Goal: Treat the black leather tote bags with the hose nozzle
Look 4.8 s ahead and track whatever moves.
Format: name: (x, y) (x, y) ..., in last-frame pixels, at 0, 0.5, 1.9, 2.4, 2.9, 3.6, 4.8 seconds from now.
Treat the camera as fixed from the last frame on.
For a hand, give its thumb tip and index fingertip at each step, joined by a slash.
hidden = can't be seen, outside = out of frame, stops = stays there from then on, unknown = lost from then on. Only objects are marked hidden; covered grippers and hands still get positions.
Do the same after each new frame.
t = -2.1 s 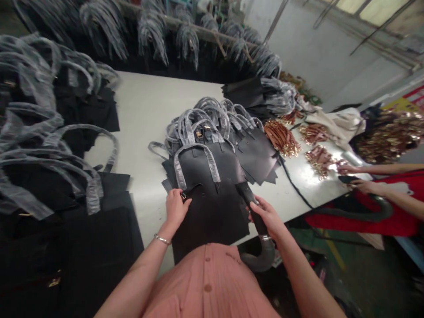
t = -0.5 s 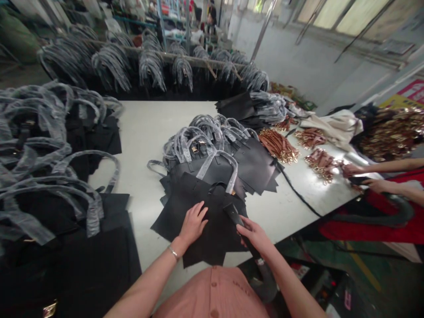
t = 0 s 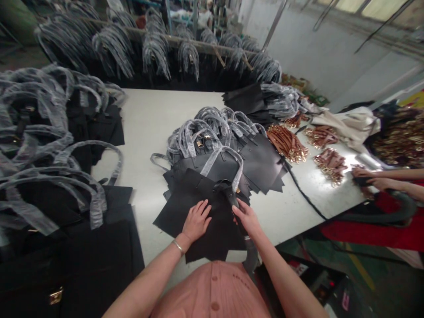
black hose nozzle: (234, 204) (227, 210) (223, 209) (222, 212) (222, 215) (227, 213) (249, 213)
black leather tote panel with wrapped handle: (199, 215) (203, 218) (213, 215) (179, 207) (52, 252) (74, 227) (74, 227)
black leather tote panel with wrapped handle: hidden hidden hidden (197, 203) (197, 203) (197, 203) (218, 223)
left hand: (210, 217)/(212, 207) (212, 224)/(214, 212) (197, 197)/(183, 182) (130, 181)/(126, 175) (16, 235)/outside (179, 195)/(178, 186) (224, 229)/(228, 214)
right hand: (234, 207)/(235, 199) (224, 209)/(223, 203) (221, 218)/(225, 204) unknown

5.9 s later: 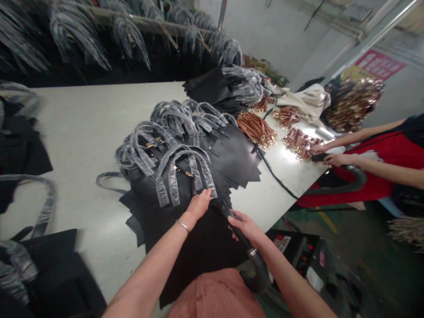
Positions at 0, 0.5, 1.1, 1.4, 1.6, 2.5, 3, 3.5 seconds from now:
black hose nozzle: (231, 219) (228, 216) (232, 205) (231, 205) (234, 204) (240, 204) (243, 196) (235, 199)
black leather tote panel with wrapped handle: (192, 240) (191, 238) (192, 235) (193, 236) (193, 234) (195, 233) (194, 231) (191, 237)
left hand: (210, 198)/(212, 193) (205, 196)/(209, 196) (202, 199)/(208, 198) (202, 203)/(207, 202) (210, 204)/(213, 198) (212, 205)/(216, 196) (212, 205)/(216, 196) (211, 209)/(216, 198)
right hand: (228, 217)/(227, 210) (226, 214)/(224, 207) (230, 202)/(229, 197) (226, 195)/(224, 195) (227, 193)/(227, 196) (238, 195)/(237, 200) (241, 189)/(240, 192) (232, 196)/(230, 192)

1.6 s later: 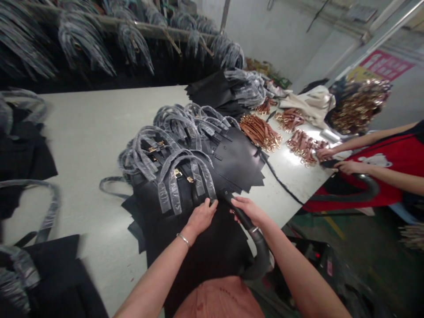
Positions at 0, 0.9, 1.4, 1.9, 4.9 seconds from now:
black hose nozzle: (237, 210) (244, 210) (247, 202) (238, 205) (192, 229)
black leather tote panel with wrapped handle: (195, 243) (196, 242) (197, 240) (195, 244) (187, 253)
left hand: (213, 209)/(216, 203) (214, 211)/(219, 201) (215, 211)/(219, 201) (214, 215)/(219, 203) (173, 233)/(162, 228)
right hand: (230, 199)/(230, 202) (242, 201)/(240, 206) (245, 195)/(243, 198) (235, 202)/(233, 198) (189, 234)/(192, 219)

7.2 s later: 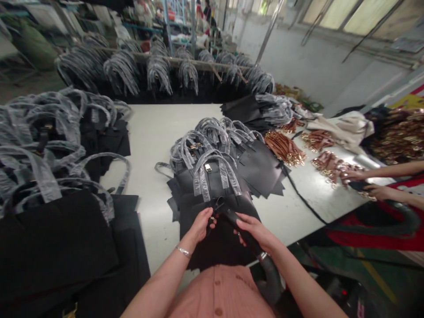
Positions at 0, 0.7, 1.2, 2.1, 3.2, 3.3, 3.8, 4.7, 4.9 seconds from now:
black hose nozzle: (236, 222) (238, 228) (237, 219) (249, 219) (242, 208) (250, 211) (265, 237) (240, 227) (238, 218)
black leather tote panel with wrapped handle: (217, 234) (221, 236) (220, 236) (221, 233) (221, 234) (223, 233) (184, 251) (212, 230) (211, 229)
left hand: (216, 208)/(216, 214) (221, 224)/(218, 220) (224, 226)/(218, 219) (213, 212)/(208, 206) (211, 208)/(209, 210) (212, 208)/(209, 210) (179, 192)/(186, 185) (217, 225)/(219, 216) (217, 224)/(219, 216)
right hand: (238, 222)/(232, 215) (242, 232)/(239, 221) (240, 224)/(237, 215) (250, 222)/(250, 215) (242, 209)/(242, 201) (250, 212)/(249, 204) (262, 241)/(263, 228) (240, 230)/(238, 220) (240, 225)/(239, 215)

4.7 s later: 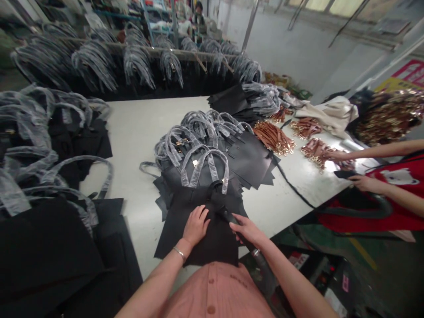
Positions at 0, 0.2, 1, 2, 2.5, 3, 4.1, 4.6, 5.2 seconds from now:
black hose nozzle: (230, 220) (227, 211) (218, 208) (190, 204) (248, 214) (257, 263) hidden (236, 226) (229, 192)
black leather tote panel with wrapped handle: (202, 225) (202, 226) (204, 227) (208, 228) (205, 219) (206, 213) (211, 218) (159, 229) (76, 248)
left hand: (207, 220)/(209, 211) (207, 219)/(209, 211) (208, 220)/(210, 212) (209, 225)/(211, 221) (222, 220)/(224, 207) (226, 211)/(227, 197) (188, 196)/(182, 198) unknown
right hand: (229, 223)/(228, 213) (229, 217)/(229, 208) (217, 213)/(216, 204) (189, 210)/(189, 198) (246, 219)/(246, 208) (257, 266)/(255, 254) unknown

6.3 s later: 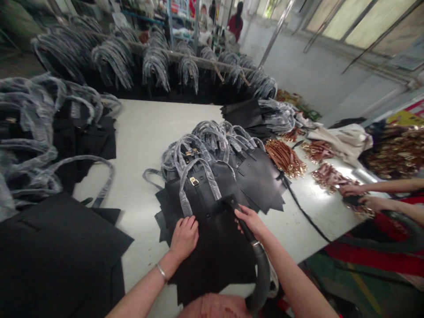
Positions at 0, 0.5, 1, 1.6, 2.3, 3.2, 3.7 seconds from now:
black hose nozzle: (237, 212) (248, 218) (252, 235) (233, 219) (251, 234) (235, 219) (246, 217)
left hand: (196, 228)/(200, 223) (219, 210)/(221, 209) (220, 207)/(223, 210) (215, 210)/(219, 207) (226, 207)/(224, 203) (221, 204)/(224, 204) (220, 203)/(220, 199)
right hand: (235, 211)/(234, 206) (247, 221)/(246, 212) (252, 233)/(252, 225) (233, 220)/(231, 213) (249, 235)/(252, 228) (238, 222)/(235, 215) (244, 213)/(242, 209)

